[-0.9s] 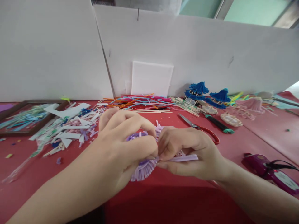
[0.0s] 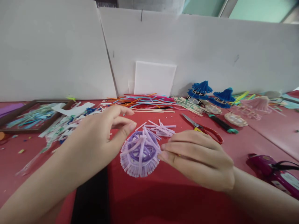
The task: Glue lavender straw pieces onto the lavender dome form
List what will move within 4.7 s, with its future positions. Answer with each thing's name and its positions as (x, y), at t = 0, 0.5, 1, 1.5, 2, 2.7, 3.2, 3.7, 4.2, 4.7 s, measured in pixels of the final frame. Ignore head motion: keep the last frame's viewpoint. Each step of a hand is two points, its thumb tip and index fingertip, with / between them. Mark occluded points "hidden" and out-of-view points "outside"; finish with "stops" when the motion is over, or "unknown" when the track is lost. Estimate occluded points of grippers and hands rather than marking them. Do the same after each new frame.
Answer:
pink hot glue gun: (192, 156) (192, 156) (193, 152) (194, 149) (197, 149) (205, 148) stops
lavender dome form: (140, 154) (140, 154) (142, 153) (141, 154) (142, 155) (146, 158) (146, 158) (146, 158) (146, 158) (141, 158)
lavender straw piece: (152, 139) (162, 132) (183, 129) (193, 128) (175, 129) (157, 145) (154, 145) (151, 148) (158, 144) (151, 155)
left hand: (133, 124)/(132, 118) (151, 179)/(133, 124) (130, 156)/(122, 131) (126, 152)/(124, 131) (121, 154)/(132, 134) (140, 141)/(139, 135) (139, 146)/(139, 140) (137, 145)/(138, 139) (126, 139)/(130, 131) (127, 140)/(133, 137)
right hand: (165, 154)/(168, 162) (172, 146)/(176, 156) unknown

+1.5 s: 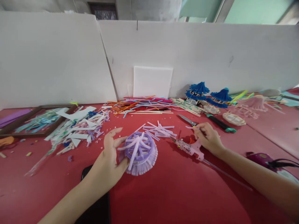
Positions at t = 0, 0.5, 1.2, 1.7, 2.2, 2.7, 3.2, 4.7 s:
lavender dome form: (139, 153) (141, 155) (142, 157) (142, 157) (142, 157) (142, 157) (139, 157) (145, 161)
lavender straw piece: (191, 128) (169, 129) (153, 145) (150, 145) (148, 147) (154, 143) (147, 154) (152, 157)
left hand: (125, 152)/(123, 132) (121, 154)/(131, 135) (137, 141)/(136, 136) (136, 146)/(136, 140) (135, 145)/(136, 140) (124, 139)/(129, 132) (126, 140)/(132, 137) (146, 144)/(142, 129)
right hand: (194, 128)/(196, 130) (175, 144)/(178, 151) (162, 158)/(163, 165) (159, 155)/(161, 163) (158, 158)/(157, 162) (164, 158)/(165, 165) (156, 167)/(158, 175) (163, 165)/(158, 168)

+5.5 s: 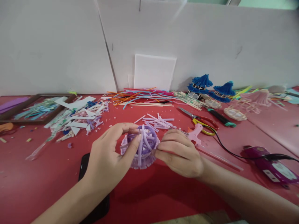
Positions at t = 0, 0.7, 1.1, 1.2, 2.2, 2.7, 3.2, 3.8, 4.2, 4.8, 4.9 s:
pink hot glue gun: (193, 135) (193, 135) (193, 135) (193, 135) (193, 135) (193, 135) (193, 135) (209, 133) (198, 138) (181, 146) (181, 146)
lavender dome form: (142, 147) (142, 147) (142, 147) (142, 147) (142, 147) (142, 147) (140, 147) (140, 141) (141, 146) stops
left hand: (136, 136)/(136, 132) (137, 135)/(138, 130) (138, 135)/(138, 130) (137, 135)/(138, 130) (137, 136)/(139, 131) (124, 141)/(133, 138) (126, 158)/(120, 139) (134, 147)/(129, 132) (131, 149)/(131, 134) (108, 134)/(111, 124) (110, 129)/(114, 123)
right hand: (157, 152)/(154, 157) (152, 173)/(156, 154) (148, 132)/(145, 129) (147, 132)/(144, 130) (146, 132)/(144, 133) (175, 118)/(165, 113) (203, 133)/(189, 129) (196, 134)/(190, 127) unknown

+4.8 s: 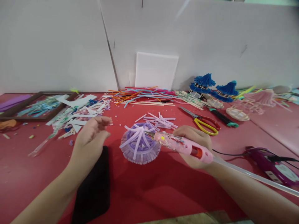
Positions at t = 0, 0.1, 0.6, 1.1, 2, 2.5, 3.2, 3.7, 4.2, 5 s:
pink hot glue gun: (182, 145) (182, 145) (181, 143) (185, 134) (205, 139) stops
lavender straw piece: hidden hidden hidden hidden hidden (168, 117) (165, 125) (169, 164) (154, 177) (162, 169)
left hand: (108, 132)/(112, 122) (111, 127)/(115, 121) (134, 130)/(136, 127) (130, 132)/(133, 127) (117, 128)/(119, 123) (118, 124)/(121, 118) (140, 136)/(143, 128) (134, 159)/(145, 174) (122, 163)/(137, 180) (145, 170)/(152, 175)
right hand: (178, 144)/(174, 141) (177, 144)/(175, 142) (178, 145)/(180, 145) (180, 138)/(177, 131) (167, 125)/(166, 123) (165, 116)/(167, 122) (149, 135)/(150, 132) (156, 178)/(165, 178) (183, 207)/(171, 171) (166, 176)/(165, 177)

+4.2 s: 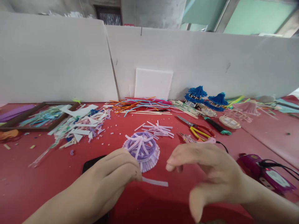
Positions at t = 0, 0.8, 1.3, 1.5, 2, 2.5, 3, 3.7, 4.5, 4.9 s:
lavender straw piece: (154, 182) (161, 173) (151, 188) (158, 147) (146, 150) (147, 149) (146, 148) (146, 149) stops
left hand: (125, 169)/(138, 185) (146, 175)/(152, 179) (135, 172)/(143, 188) (132, 147)/(134, 136) (138, 141)/(135, 133) (137, 142)/(136, 135) (138, 142)/(137, 134) (141, 142)/(138, 134) stops
right hand: (179, 207)/(168, 174) (164, 180)/(163, 179) (170, 194)/(160, 198) (170, 165)/(163, 164) (159, 161)/(155, 163) (158, 162)/(155, 163) (155, 159)/(152, 161) (156, 159)/(154, 164) (154, 160)/(153, 164) (155, 159)/(153, 161)

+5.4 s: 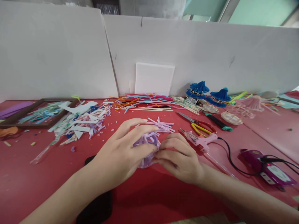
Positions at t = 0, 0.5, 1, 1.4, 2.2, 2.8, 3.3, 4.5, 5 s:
pink hot glue gun: (200, 141) (200, 141) (200, 141) (200, 141) (200, 141) (201, 156) (193, 183) (191, 177) (192, 183)
lavender straw piece: (156, 144) (157, 147) (156, 149) (153, 150) (156, 153) stops
left hand: (145, 146)/(153, 150) (147, 142)/(150, 148) (148, 143)/(150, 149) (149, 143)/(149, 149) (144, 141)/(147, 150) (149, 140)/(148, 148) (148, 141)/(150, 149) (150, 140)/(151, 149) (150, 140)/(150, 148)
right hand: (156, 157)/(155, 158) (157, 155)/(156, 157) (158, 156)/(156, 158) (156, 159)/(155, 160) (216, 144)/(201, 137) (195, 153)/(189, 146) (186, 168)/(182, 166) (186, 158)/(184, 166) (190, 167)/(186, 165)

